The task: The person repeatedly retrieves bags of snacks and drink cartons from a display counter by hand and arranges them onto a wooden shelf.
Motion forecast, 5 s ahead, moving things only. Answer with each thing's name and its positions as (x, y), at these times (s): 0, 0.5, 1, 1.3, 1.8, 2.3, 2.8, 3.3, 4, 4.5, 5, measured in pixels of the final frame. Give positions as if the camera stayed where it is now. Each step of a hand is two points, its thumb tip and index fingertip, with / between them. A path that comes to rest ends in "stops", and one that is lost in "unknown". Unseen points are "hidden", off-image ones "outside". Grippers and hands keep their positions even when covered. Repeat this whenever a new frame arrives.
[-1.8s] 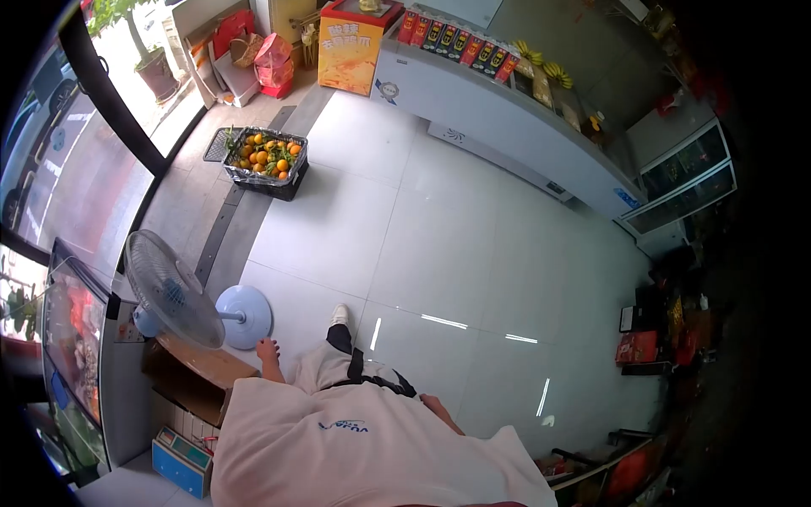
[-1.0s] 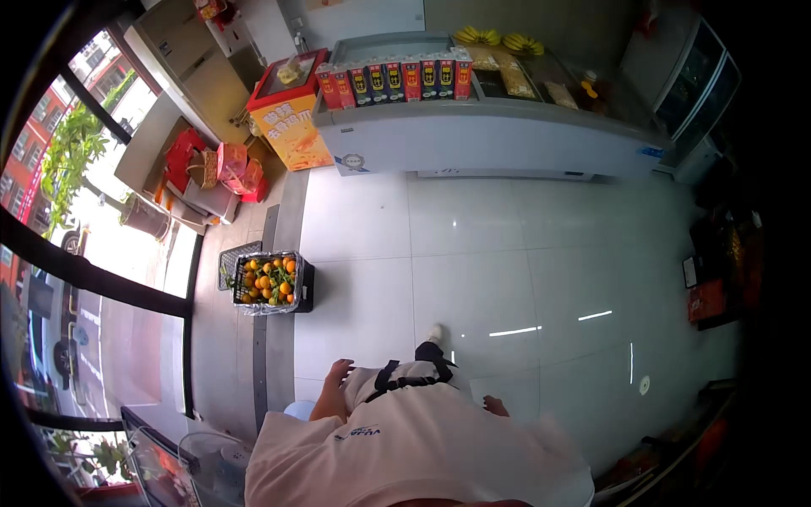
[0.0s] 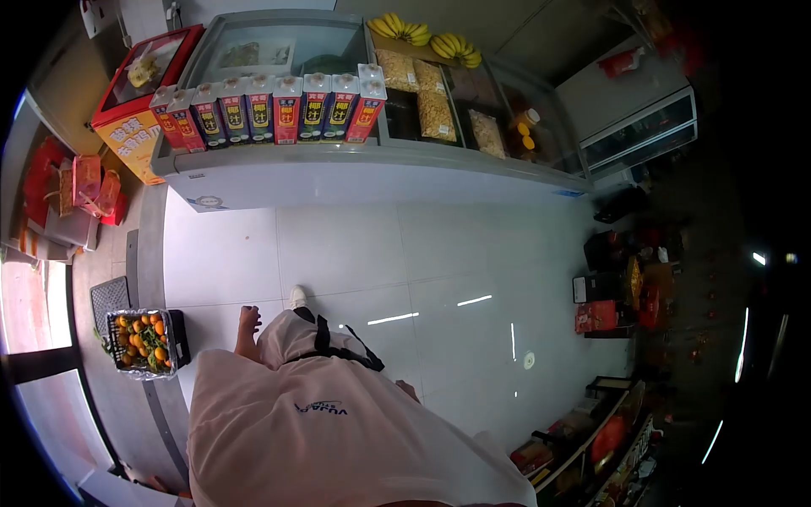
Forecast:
red and blue coconut drink carton: (366, 112) (366, 112) (365, 109) (364, 115) (366, 145) (356, 251) (357, 374) (379, 482) outside outside outside
left hand: (257, 307)/(253, 309) (343, 182)/(348, 188) (354, 112)/(359, 118) (355, 115)/(373, 116) (348, 138)/(360, 131) (346, 256)/(351, 244) (354, 390)/(347, 377) (390, 495)/(382, 488) outside outside outside
right hand: (394, 381)/(393, 383) (400, 179)/(396, 178) (380, 86)/(372, 95) (380, 92)/(372, 99) (371, 116)/(367, 122) (340, 238)/(347, 253) (353, 396)/(367, 393) (379, 498)/(387, 492) outside outside outside

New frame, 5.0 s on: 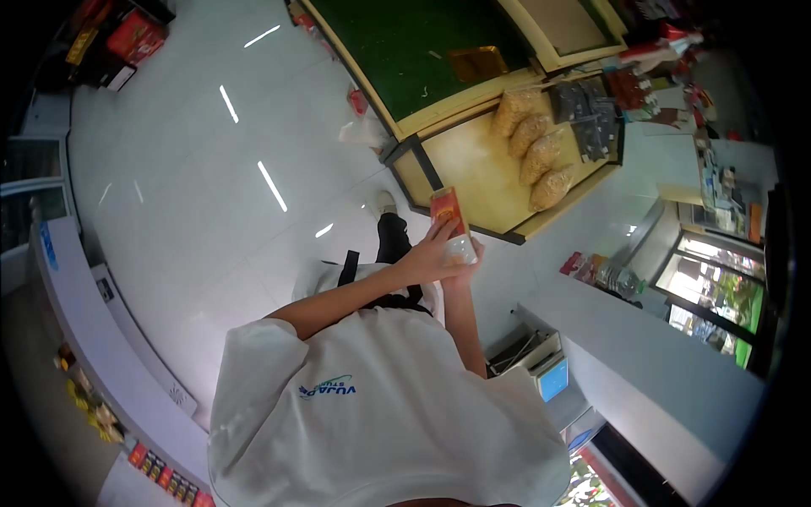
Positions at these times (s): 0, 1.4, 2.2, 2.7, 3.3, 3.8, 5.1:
red and blue coconut drink carton: (451, 224) (447, 151) hidden hidden hidden hidden hidden
left hand: (464, 269)/(454, 220) (320, 244)/(315, 237) outside outside outside (208, 476)/(200, 472) (171, 491)/(169, 492)
right hand: (476, 241)/(462, 229) (448, 152)/(441, 154) (275, 301)/(273, 281) (250, 307)/(255, 292) (201, 344)/(204, 331) (191, 399)/(194, 390) (152, 441)/(155, 435)

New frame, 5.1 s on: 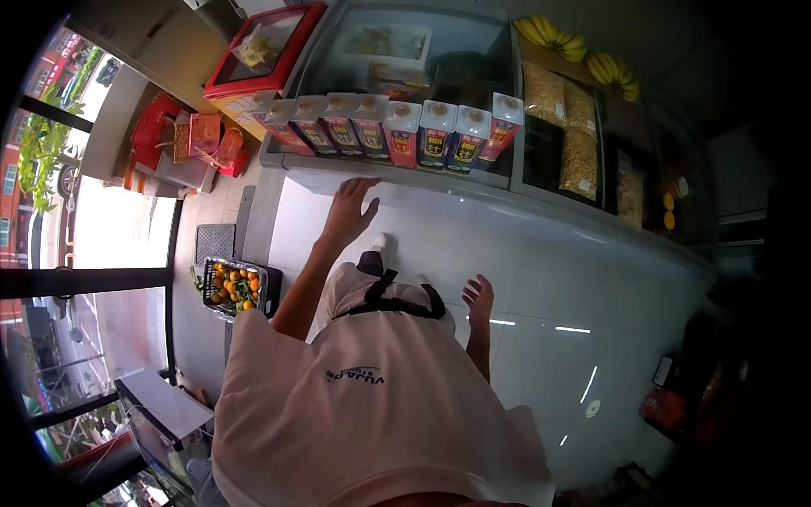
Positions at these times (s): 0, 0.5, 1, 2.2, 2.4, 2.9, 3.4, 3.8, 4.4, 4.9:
red and blue coconut drink carton: (402, 133) (415, 143) (406, 171) (256, 373) (259, 392) (275, 448) (290, 499) outside outside outside
left hand: (376, 202)/(377, 182) (398, 135)/(405, 109) (376, 162)/(385, 143) (240, 380)/(242, 397) (246, 400)/(249, 415) (271, 467)/(271, 474) (288, 502)/outside outside outside outside
right hand: (483, 279)/(478, 276) (427, 170)/(406, 166) (391, 172)/(381, 159) (245, 388)/(261, 379) (253, 391)/(256, 395) (278, 450)/(285, 446) (282, 506)/(285, 504) outside outside outside

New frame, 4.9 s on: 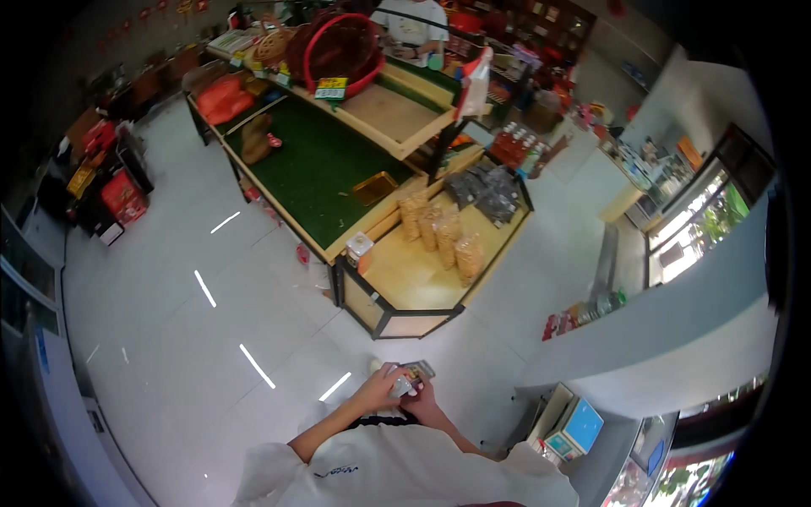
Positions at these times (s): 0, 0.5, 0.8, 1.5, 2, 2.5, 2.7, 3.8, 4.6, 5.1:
red and blue coconut drink carton: (409, 378) (387, 253) (380, 244) (376, 262) (371, 267) stops
left hand: (401, 400)/(408, 374) (400, 279)/(401, 261) (394, 259)/(397, 242) (369, 289)/(364, 277) (341, 408)/(336, 410) (364, 484)/(362, 484) (371, 498)/(371, 497) outside outside outside
right hand: (419, 373)/(407, 371) (407, 266)/(392, 269) (399, 262)/(381, 264) (379, 266)/(369, 270) (381, 288)/(384, 297) (317, 368)/(319, 371) (286, 387)/(289, 387) (192, 502)/(196, 498) outside outside

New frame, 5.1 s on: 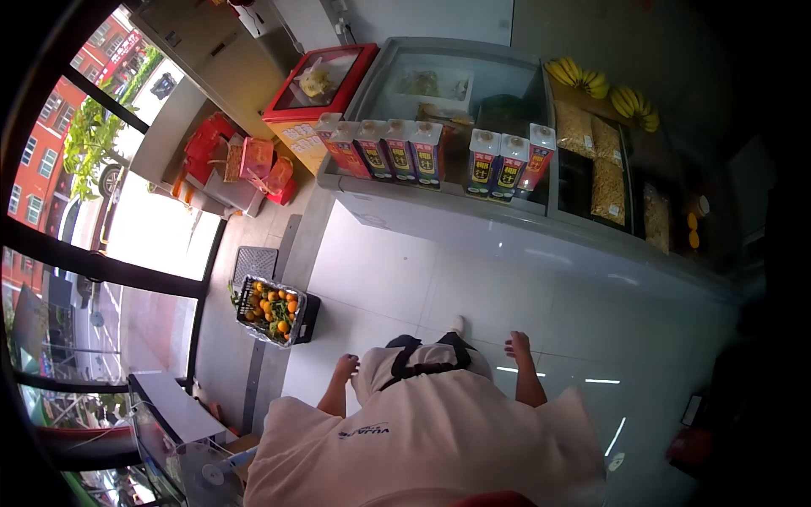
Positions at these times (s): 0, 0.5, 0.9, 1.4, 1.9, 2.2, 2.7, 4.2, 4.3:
blue and red coconut drink carton: (427, 153) (427, 153) (440, 162) (447, 197) (420, 298) (409, 391) (371, 462) outside outside
left hand: (357, 358)/(359, 358) (440, 201)/(452, 199) (439, 175)/(455, 171) (436, 194)/(462, 205) (424, 280)/(431, 304) (422, 372)/(415, 394) (393, 451)/(372, 458) outside outside
right hand: (513, 333)/(510, 336) (432, 156)/(440, 133) (414, 153)/(429, 125) (422, 205)/(451, 194) (394, 309)/(413, 329) (366, 397)/(374, 417) (338, 463)/(340, 473) outside outside

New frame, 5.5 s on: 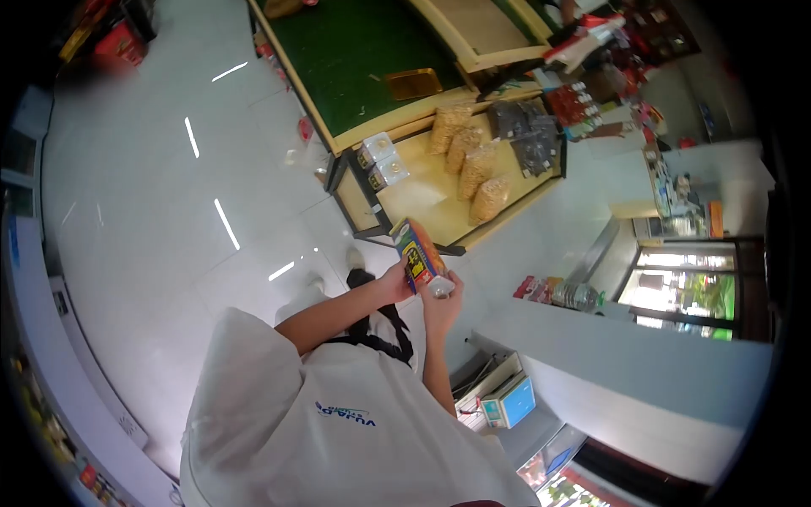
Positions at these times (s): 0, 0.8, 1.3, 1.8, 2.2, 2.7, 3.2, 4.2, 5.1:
blue and red coconut drink carton: (421, 259) (414, 184) (391, 188) (380, 214) hidden hidden hidden hidden hidden
left hand: (408, 253)/(429, 259) (400, 208)/(410, 201) (375, 212)/(388, 216) (223, 356)/(225, 351) (290, 456)/(288, 449) (264, 443)/(265, 438) (215, 479)/(217, 475) (165, 503)/(167, 499) outside
right hand: (424, 284)/(451, 275) (409, 193)/(422, 171) (389, 203)/(406, 179) (356, 282)/(358, 263) (212, 310)/(217, 301) (188, 355)/(191, 346) (140, 463)/(141, 460) (141, 489)/(142, 486) outside

